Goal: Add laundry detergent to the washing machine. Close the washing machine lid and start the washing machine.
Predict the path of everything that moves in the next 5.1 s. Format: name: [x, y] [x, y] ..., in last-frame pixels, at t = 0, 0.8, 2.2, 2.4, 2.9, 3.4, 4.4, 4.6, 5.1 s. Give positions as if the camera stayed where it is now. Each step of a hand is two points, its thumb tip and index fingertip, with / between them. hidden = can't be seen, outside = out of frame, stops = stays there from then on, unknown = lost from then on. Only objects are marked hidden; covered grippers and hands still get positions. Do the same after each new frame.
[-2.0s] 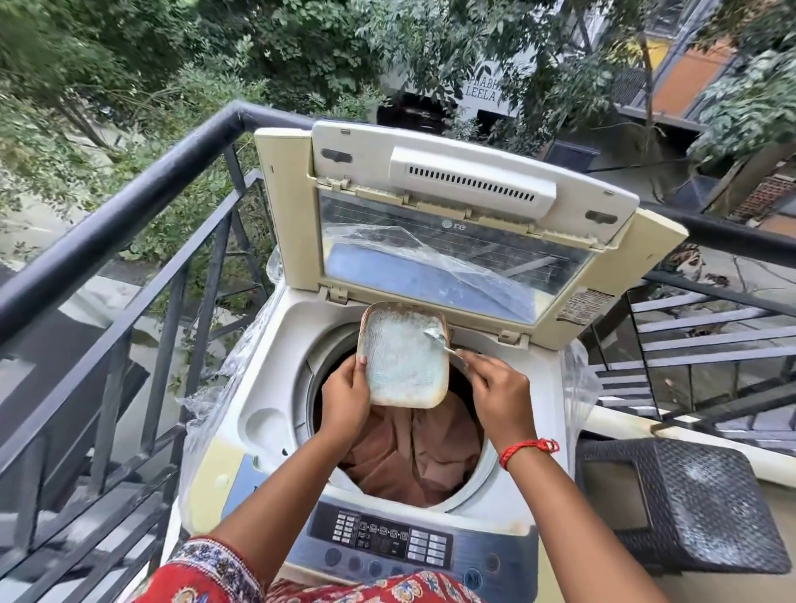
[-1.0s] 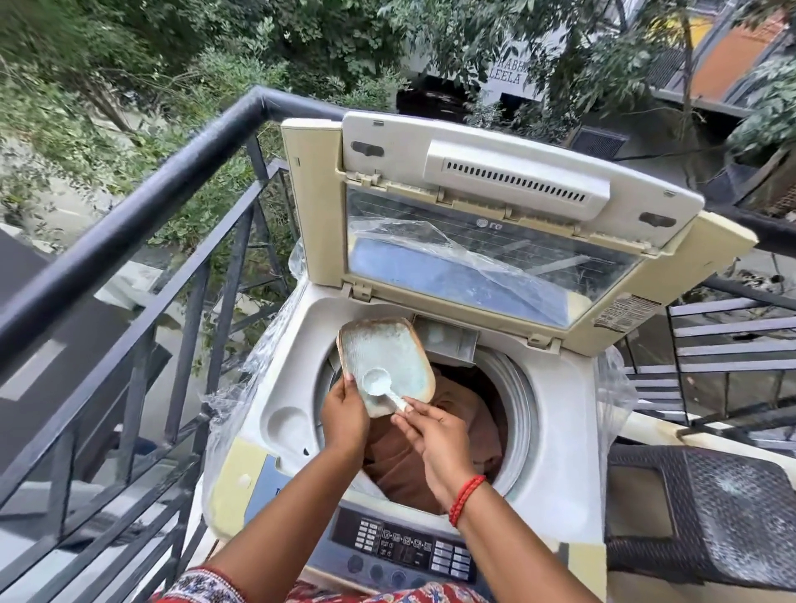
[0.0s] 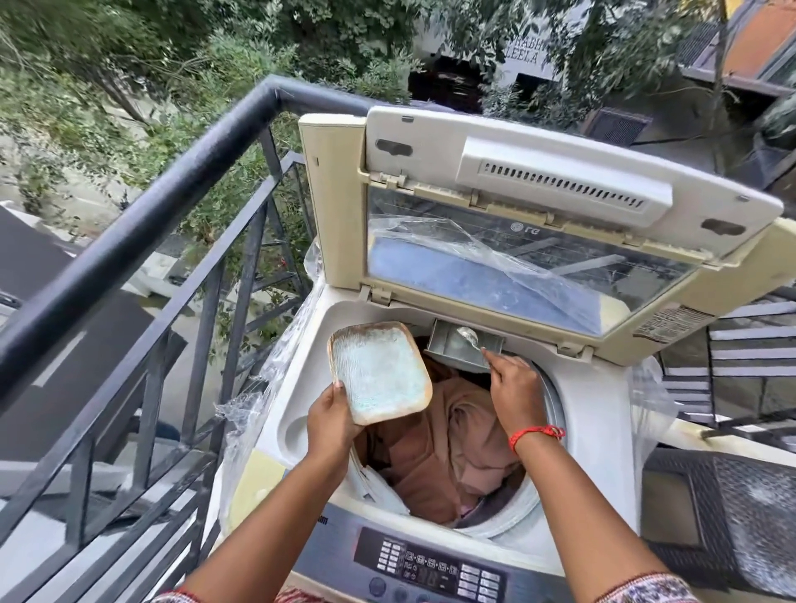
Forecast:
square detergent dish: [379, 370] [424, 376] outside outside [775, 556] [774, 536] stops
metal spoon: [476, 344] [436, 369] outside outside [762, 561] [761, 539] stops
left hand: [339, 381]/[359, 380] [383, 380]/[403, 384] outside outside [762, 520]/[746, 517] [753, 499]/[746, 494] [667, 466]/[679, 435] [586, 450]/[582, 411] [447, 442]/[440, 410]
right hand: [496, 375]/[484, 354] [464, 398]/[451, 375] outside outside [783, 597]/[791, 602] [790, 575]/[791, 577] [716, 444]/[696, 419] [613, 417]/[608, 385] [455, 436]/[471, 387]

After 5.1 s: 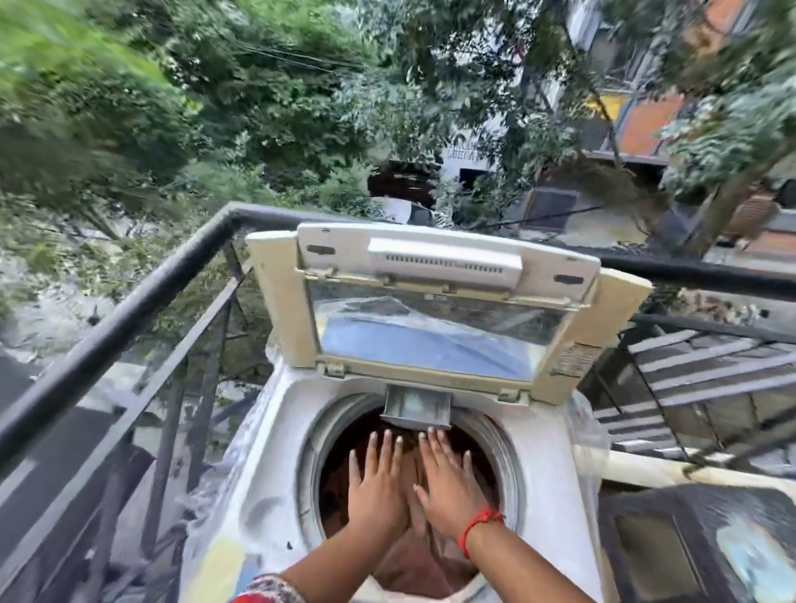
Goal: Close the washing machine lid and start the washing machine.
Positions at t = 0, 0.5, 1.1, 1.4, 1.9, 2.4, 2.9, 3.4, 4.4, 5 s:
washing machine lid with window: [435, 311] [435, 311] [435, 311] [435, 311] [435, 311] [435, 311] [435, 311] [435, 311] [438, 306] [441, 330]
left hand: [406, 502]/[399, 472] [402, 467]/[402, 422] [405, 453]/[403, 412] [404, 455]/[403, 414] [412, 458]/[411, 415] [399, 441]/[395, 395] [395, 446]/[399, 395] [407, 318]/[412, 307] [420, 233]/[395, 235] [415, 278]/[386, 279]
right hand: [414, 495]/[425, 444] [403, 468]/[416, 426] [412, 456]/[416, 415] [414, 460]/[417, 414] [421, 481]/[438, 439] [417, 442]/[435, 400] [416, 450]/[431, 400] [447, 343]/[435, 309] [470, 258]/[490, 224] [497, 279]/[499, 278]

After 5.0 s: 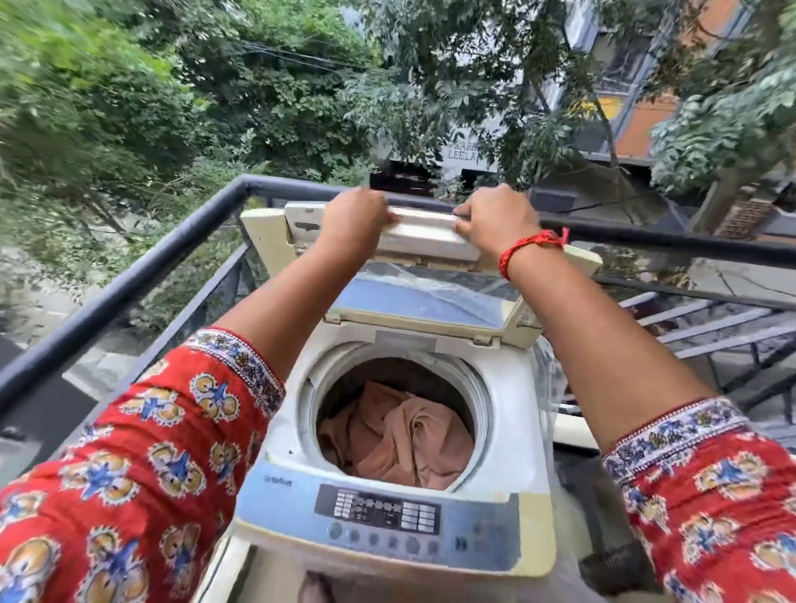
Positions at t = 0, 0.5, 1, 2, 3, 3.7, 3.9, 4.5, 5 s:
washing machine lid with window: [420, 274] [394, 299] [394, 379] [381, 395] stops
left hand: [394, 213]/[372, 217] [366, 312]/[350, 306] [351, 454]/[341, 446] [342, 456]/[339, 450] [343, 471]/[340, 460] [324, 454]/[321, 448] stops
right hand: [460, 216]/[463, 217] [442, 327]/[437, 312] [425, 472]/[414, 451] [476, 532]/[495, 504] [471, 535]/[494, 510] [457, 557]/[481, 526] stops

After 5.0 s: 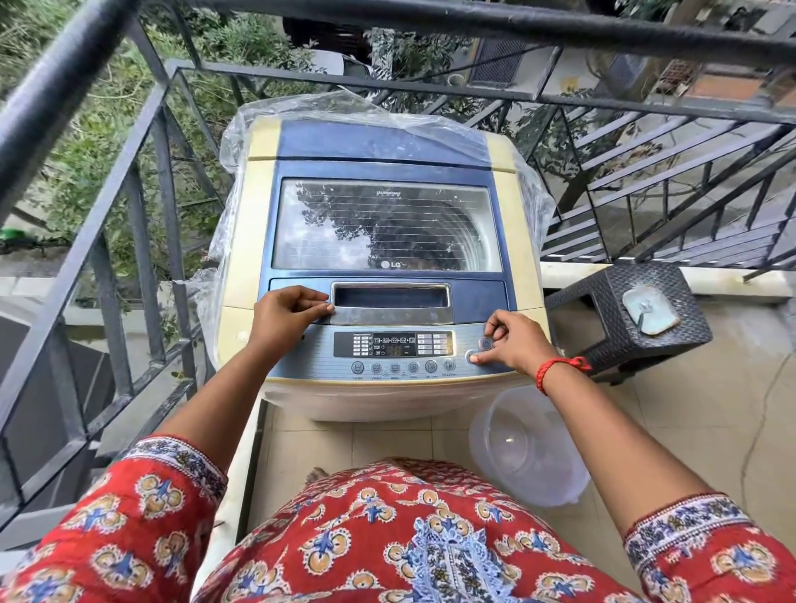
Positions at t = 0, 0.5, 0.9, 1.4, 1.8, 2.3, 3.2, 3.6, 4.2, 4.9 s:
left hand: [331, 306]/[326, 301] [327, 278]/[338, 294] [372, 263]/[386, 287] [390, 276]/[395, 295] stops
right hand: [469, 364]/[489, 341] [481, 296]/[462, 322] [440, 271]/[416, 302] [427, 276]/[403, 295] stops

